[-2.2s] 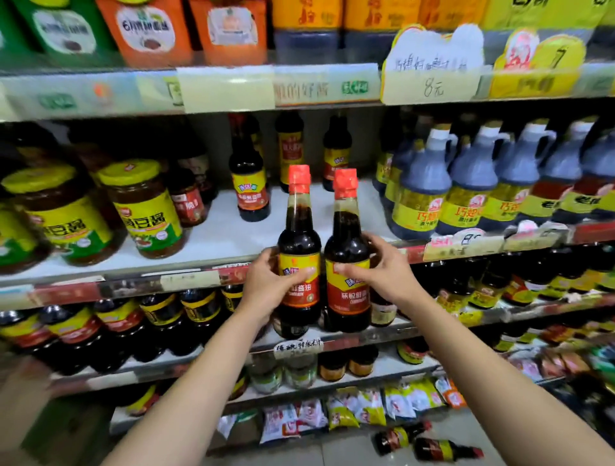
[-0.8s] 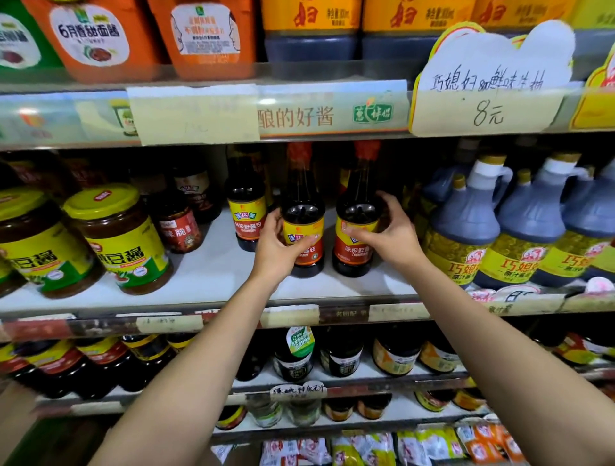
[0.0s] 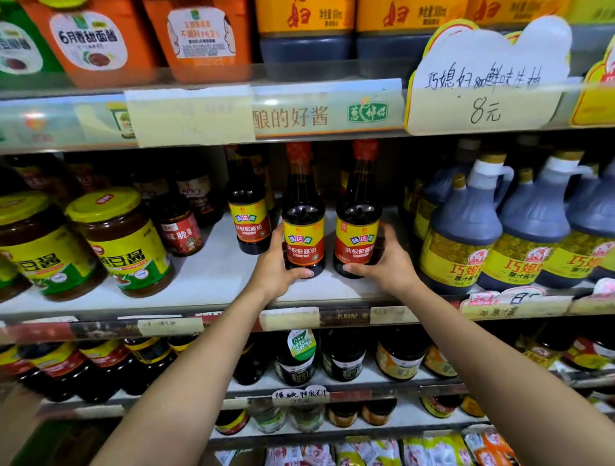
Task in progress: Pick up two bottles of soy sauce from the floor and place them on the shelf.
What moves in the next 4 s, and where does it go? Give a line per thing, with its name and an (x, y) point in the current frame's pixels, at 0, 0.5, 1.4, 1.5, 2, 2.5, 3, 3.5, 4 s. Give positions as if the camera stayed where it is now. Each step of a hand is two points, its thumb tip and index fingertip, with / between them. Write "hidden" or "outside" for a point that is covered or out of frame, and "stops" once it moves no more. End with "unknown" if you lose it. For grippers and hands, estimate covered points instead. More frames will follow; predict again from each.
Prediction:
red-capped soy sauce bottle: (303, 219) (305, 210) (306, 206) (307, 205) (307, 202) (312, 206) hidden hidden hidden
red-capped soy sauce bottle: (357, 217) (359, 210) (357, 206) (357, 205) (356, 204) (356, 204) (356, 204) hidden hidden
left hand: (312, 272)/(288, 222) (316, 255)/(291, 214) (317, 245)/(293, 210) (317, 246)/(294, 211) (322, 246)/(300, 224) (405, 304)/(391, 274) (589, 447)/(584, 422) outside outside
right hand: (343, 266)/(371, 223) (345, 249)/(376, 211) (345, 236)/(369, 203) (344, 237)/(368, 203) (352, 253)/(378, 221) (449, 337)/(488, 302) outside outside outside

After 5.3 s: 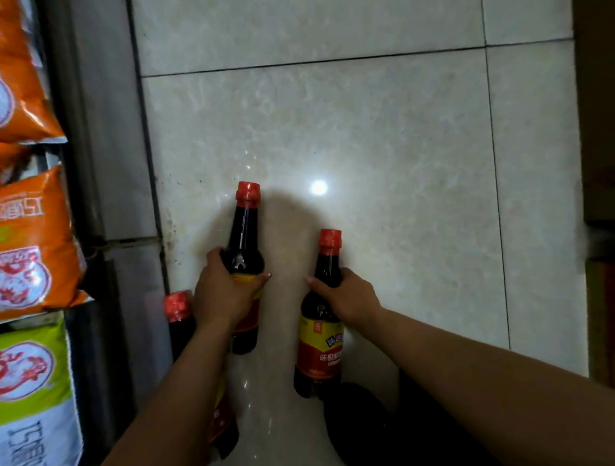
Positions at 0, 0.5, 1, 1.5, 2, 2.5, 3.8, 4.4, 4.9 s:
red-capped soy sauce bottle: (242, 272) (252, 282) hidden hidden hidden hidden hidden hidden hidden
red-capped soy sauce bottle: (322, 319) (331, 322) (468, 309) hidden hidden hidden hidden hidden hidden
left hand: (269, 272)/(228, 248) (277, 273)/(237, 253) (360, 338)/(177, 196) unknown
right hand: (304, 275)/(324, 275) (315, 288)/(326, 271) (507, 204)/(457, 181) unknown

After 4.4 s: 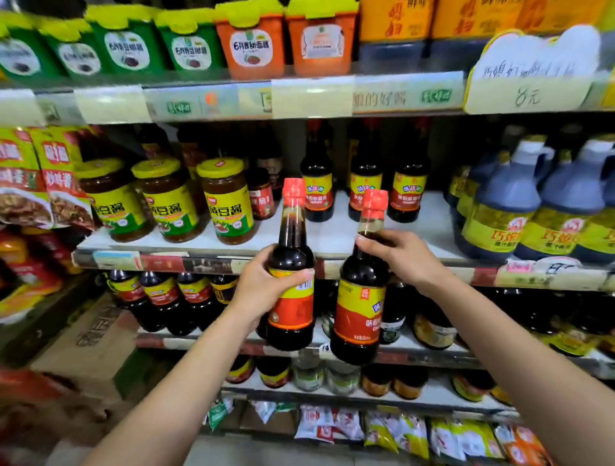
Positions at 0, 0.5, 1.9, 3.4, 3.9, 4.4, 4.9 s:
red-capped soy sauce bottle: (291, 274) (307, 199) (310, 193) (308, 195) (311, 194) stops
red-capped soy sauce bottle: (362, 283) (360, 206) (359, 195) (360, 198) stops
left hand: (310, 277)/(297, 253) (324, 193)/(304, 173) (322, 211)/(302, 172) (316, 245)/(304, 206) (323, 245)/(307, 211) stops
right hand: (355, 238)/(355, 242) (357, 161)/(357, 173) (351, 172)/(359, 163) (346, 245)/(363, 206) (345, 241)/(365, 206) (345, 239)/(369, 209) (349, 241)/(371, 208)

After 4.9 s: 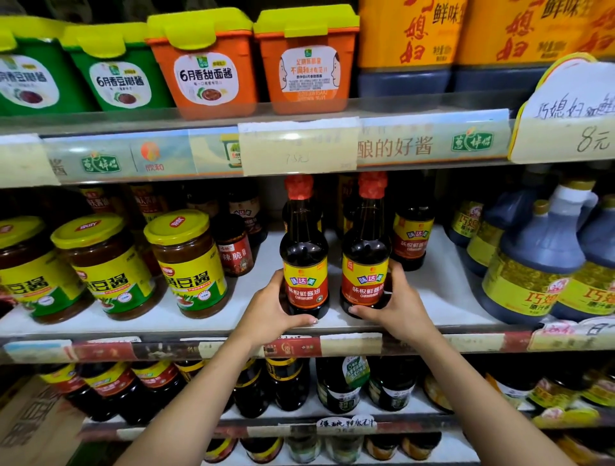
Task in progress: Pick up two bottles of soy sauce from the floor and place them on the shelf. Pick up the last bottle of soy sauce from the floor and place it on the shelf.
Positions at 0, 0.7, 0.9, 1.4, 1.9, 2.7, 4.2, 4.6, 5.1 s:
left hand: (318, 319)/(299, 270) (318, 317)/(297, 268) (318, 316)/(297, 269) (315, 317)/(295, 269) (374, 367)/(343, 315) outside outside outside outside
right hand: (350, 309)/(372, 262) (352, 307)/(378, 256) (352, 307)/(380, 256) (364, 297)/(389, 257) (498, 372)/(513, 336) outside outside outside outside

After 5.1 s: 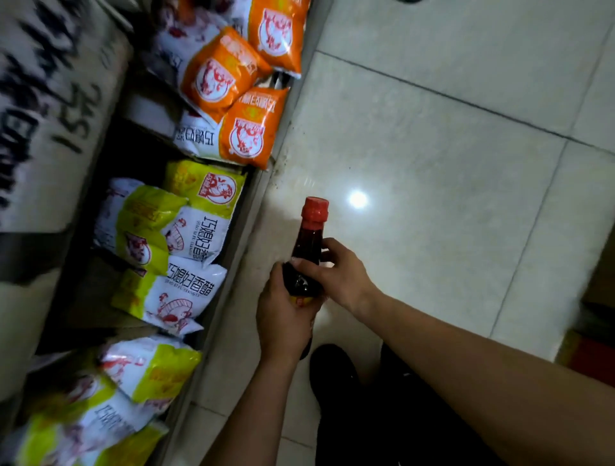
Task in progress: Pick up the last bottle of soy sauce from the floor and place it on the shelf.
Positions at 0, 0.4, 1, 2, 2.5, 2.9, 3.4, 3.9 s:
red-capped soy sauce bottle: (305, 276) (361, 276) hidden hidden hidden hidden hidden hidden
left hand: (327, 290)/(300, 262) (398, 319)/(331, 235) unknown
right hand: (292, 257)/(306, 240) (332, 265)/(351, 203) unknown

